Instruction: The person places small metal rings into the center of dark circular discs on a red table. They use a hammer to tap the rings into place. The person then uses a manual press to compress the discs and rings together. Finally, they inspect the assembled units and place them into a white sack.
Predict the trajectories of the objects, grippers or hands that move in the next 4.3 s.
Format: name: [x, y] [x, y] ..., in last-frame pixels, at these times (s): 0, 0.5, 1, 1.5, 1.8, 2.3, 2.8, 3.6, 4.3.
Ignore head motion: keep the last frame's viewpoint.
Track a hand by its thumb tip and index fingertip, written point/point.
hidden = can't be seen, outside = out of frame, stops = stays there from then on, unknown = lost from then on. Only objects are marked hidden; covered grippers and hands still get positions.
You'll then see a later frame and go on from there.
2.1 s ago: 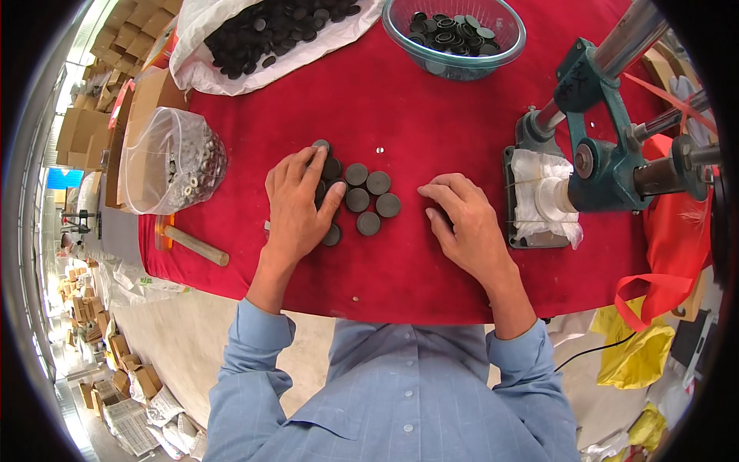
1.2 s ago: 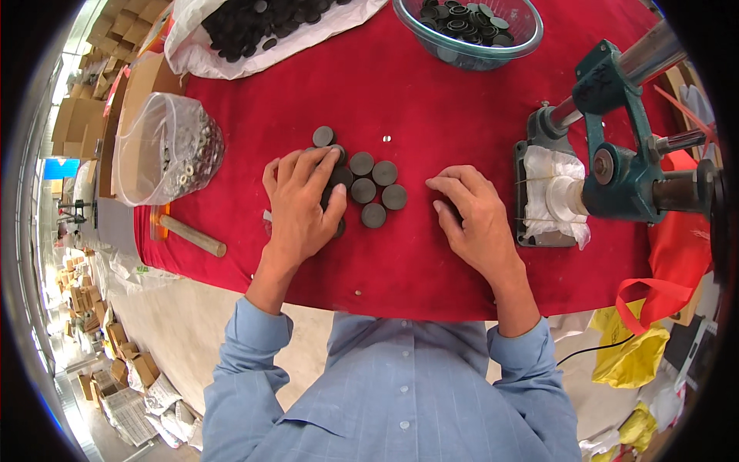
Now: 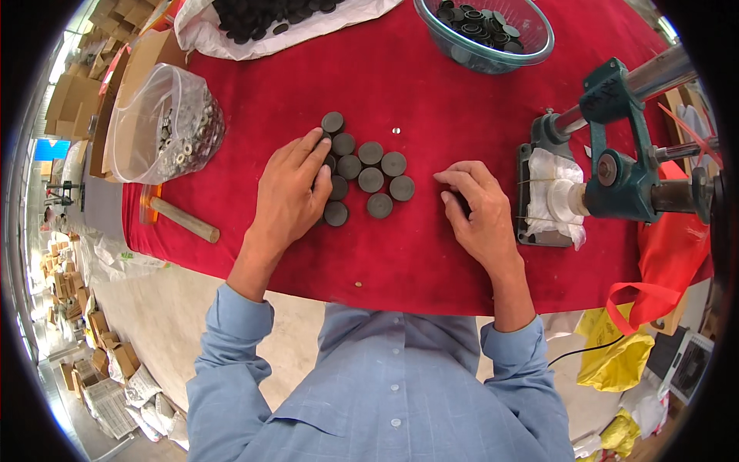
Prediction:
dark round disc: [333, 122] [333, 122] [359, 104] stops
dark round disc: hidden [320, 138] [358, 123] stops
dark round disc: [343, 144] [343, 144] [378, 123] stops
dark round disc: [349, 166] [349, 166] [378, 145] stops
dark round disc: [371, 154] [371, 154] [402, 137] stops
dark round disc: [371, 179] [371, 179] [388, 168] [394, 167] stops
dark round disc: [379, 206] [379, 206] [379, 206] [379, 206] [379, 206] [391, 202] [414, 204] stops
dark round disc: [337, 187] [337, 187] [363, 166] [364, 165] [365, 164] [365, 163] [361, 163] [362, 158] [376, 179]
dark round disc: hidden [312, 182] [323, 177] [335, 173] stops
dark round disc: [335, 214] [335, 214] [379, 190] [384, 191] [380, 190] [371, 187] [378, 198] stops
dark round disc: hidden [312, 210] [356, 187] hidden hidden hidden [346, 196] [342, 196] [338, 197]
left hand: [322, 167]/[326, 138] [319, 202]/[277, 146] [385, 213]/[348, 109] [387, 225]/[382, 166] [404, 223]/[400, 168] [392, 198]/[358, 141] [345, 194]/[338, 159] [388, 194]/[394, 180] [358, 209]/[328, 156]
right hand: [448, 195]/[443, 178] [445, 193]/[443, 171] [449, 188]/[445, 167] [453, 188]/[446, 160] [446, 194]/[444, 160] [434, 192]/[439, 157] [438, 179]/[440, 153] [444, 177]/[442, 161] [427, 211]/[427, 173]

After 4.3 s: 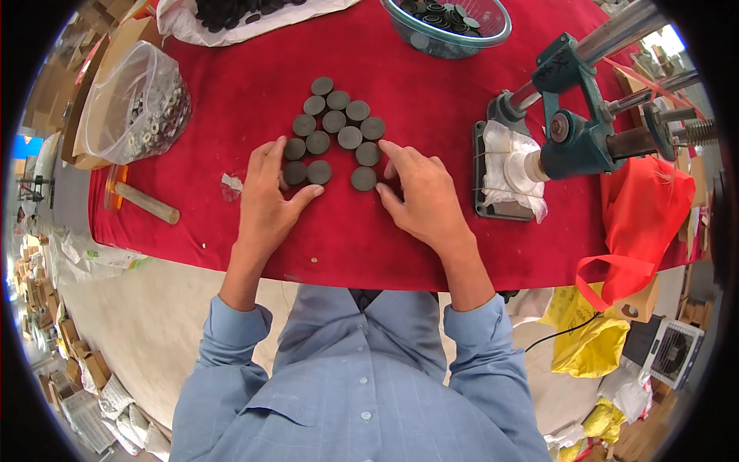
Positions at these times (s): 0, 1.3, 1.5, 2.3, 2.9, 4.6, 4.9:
dark round disc: [314, 105] [326, 119] [324, 121] hidden hidden [400, 116] [400, 116]
dark round disc: [338, 100] [342, 105] [341, 108] [334, 104] [426, 125] stops
dark round disc: [304, 125] [315, 141] [311, 141] hidden hidden hidden [372, 128]
dark round disc: [372, 128] [387, 123] [379, 130] hidden hidden [431, 171] [431, 171]
dark round disc: [368, 154] [386, 146] [380, 154] hidden hidden [430, 194] [430, 194]
dark round disc: [294, 149] [305, 161] [370, 153] stops
dark round disc: [294, 173] [315, 182] [315, 182] hidden hidden hidden [353, 183]
left hand: [314, 189]/[286, 136] [323, 114]/[337, 90] [323, 112]/[335, 88] [337, 214]/[311, 115] [298, 219]/[268, 123] [385, 197]/[391, 125] [344, 195]/[347, 168]
right hand: [382, 188]/[381, 150] [396, 167]/[397, 118] [390, 174]/[391, 124] [346, 210]/[344, 105] [386, 206]/[395, 157] [541, 217]/[545, 210] [540, 215]/[544, 208]

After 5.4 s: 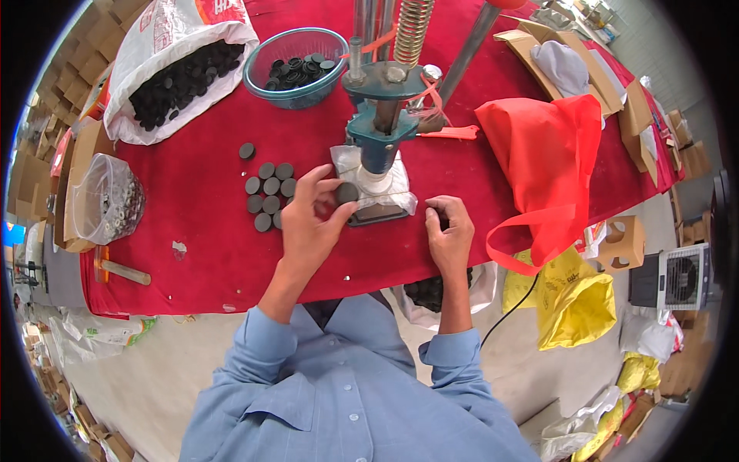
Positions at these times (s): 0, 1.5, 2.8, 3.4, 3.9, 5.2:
press lever with red knob: [471, 46] [460, 201] [459, 197] [477, 96] [477, 123] [470, 61]
dark round disc: [289, 187] [289, 187] [289, 187] [289, 187] [289, 187] [327, 200]
dark round disc: [299, 222] [299, 222] [306, 226] [356, 185] hidden hidden
dark round disc: [346, 193] hidden [414, 160] [414, 160] hidden hidden
left hand: [350, 205]/[323, 167] [303, 256]/[297, 240] [321, 243]/[319, 218] [370, 191]/[343, 157] [378, 187]/[353, 148] [334, 209]/[323, 179]
right hand: [430, 211]/[431, 203] [479, 306]/[478, 274] [483, 311]/[480, 273] [553, 39]/[509, 51] [577, 123]/[530, 105] outside/[471, 7]

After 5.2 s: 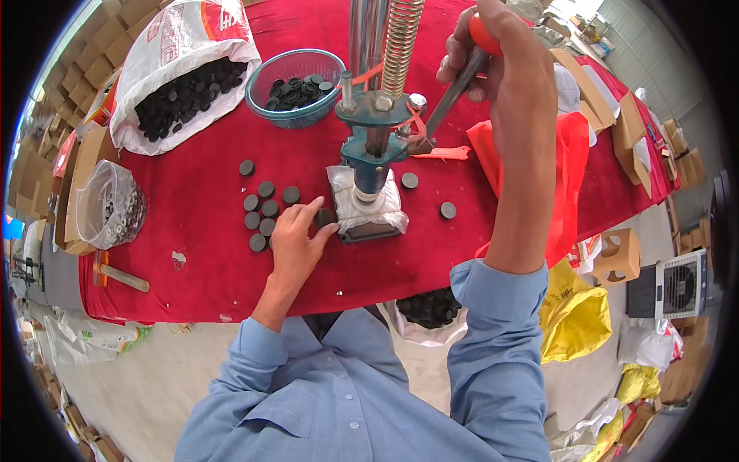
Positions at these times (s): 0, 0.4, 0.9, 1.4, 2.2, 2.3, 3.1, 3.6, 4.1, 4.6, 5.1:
press lever with red knob: [457, 88] [453, 84] [446, 202] [457, 165] [447, 205] [446, 204] [451, 199] [450, 197] [446, 207] [458, 190] [459, 155]
dark round disc: [291, 195] [291, 195] [290, 195] [327, 204] hidden hidden hidden hidden hidden hidden hidden
dark round disc: [277, 236] [277, 236] hidden hidden hidden hidden hidden hidden [324, 221] [349, 206] hidden
left hand: [331, 226]/[321, 197] [375, 208]/[356, 171] [289, 213]/[286, 191] [333, 215]/[326, 188] [326, 239]/[319, 216] [310, 253]/[308, 231] [349, 239]/[361, 208] [350, 236]/[357, 205] [332, 229]/[327, 204] [357, 215]/[342, 181] [370, 204]/[349, 171]
right hand: [491, 5]/[458, 37] outside/[457, 33] [491, 320]/[473, 269] [540, 206]/[495, 179] [490, 310]/[469, 271] [485, 314]/[465, 275] [494, 313]/[469, 263] [493, 311]/[468, 264] [471, 317]/[455, 278] [504, 269]/[476, 238] [535, 181]/[489, 172]

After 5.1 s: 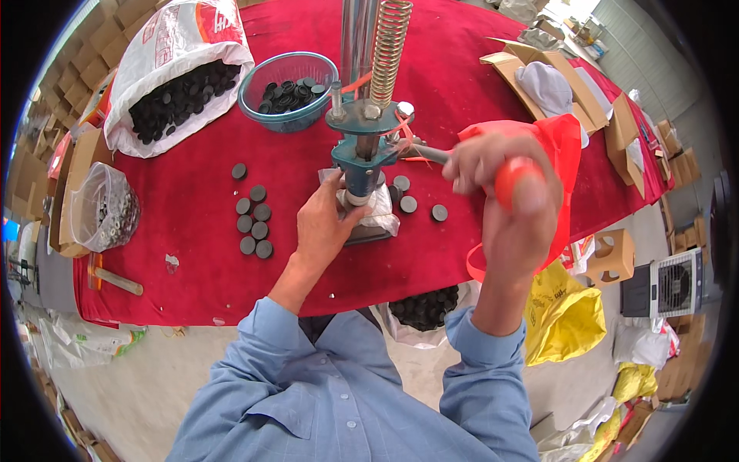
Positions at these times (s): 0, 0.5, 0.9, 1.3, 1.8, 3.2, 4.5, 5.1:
press lever with red knob: [448, 158] [433, 205] [446, 157] [443, 174] [438, 201] [432, 203] [435, 205] [443, 130]
dark round disc: [257, 193] [264, 197] [340, 209] hidden hidden hidden hidden hidden
left hand: [362, 207]/[341, 174] [271, 203]/[264, 182] [346, 220]/[326, 177] [359, 206]/[338, 170] [245, 177]/[240, 162] [280, 225]/[271, 206] [254, 210]/[243, 195] [363, 211]/[350, 173]
right hand: [523, 182]/[478, 174] [462, 312]/[445, 278] [529, 169]/[480, 169] [516, 245]/[473, 217] [469, 314]/[449, 275] [464, 319]/[445, 280] [467, 315]/[453, 278] [531, 82]/[485, 77]

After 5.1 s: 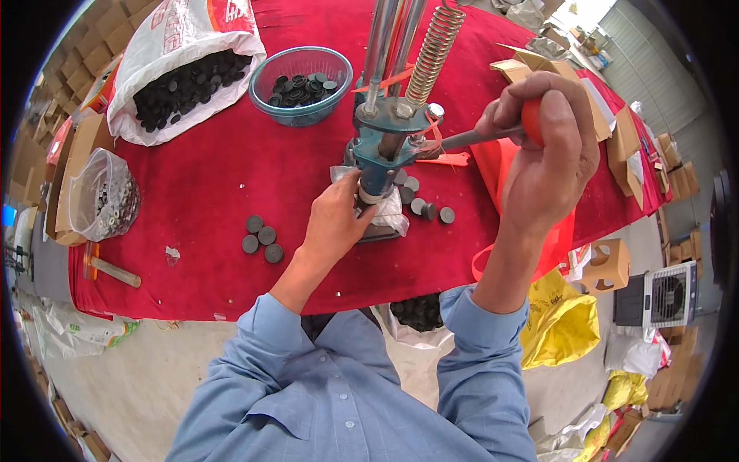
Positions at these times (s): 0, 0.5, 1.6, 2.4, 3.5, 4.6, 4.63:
press lever with red knob: [473, 137] [452, 215] [475, 182] [471, 183] [476, 149] stops
dark round disc: [254, 224] [254, 224] [254, 224] [254, 224] [254, 224] [366, 203] [366, 203]
left hand: [372, 210]/[361, 171] [290, 224]/[280, 200] [364, 220]/[350, 181] [361, 212]/[345, 177] [372, 203]/[359, 168] [369, 212]/[353, 172] [371, 210]/[355, 170]
right hand: [560, 100]/[516, 90] [476, 316]/[468, 294] [533, 228]/[515, 210] [534, 236]/[522, 213] [534, 126]/[524, 110] [532, 117]/[521, 111] [531, 112]/[519, 108]

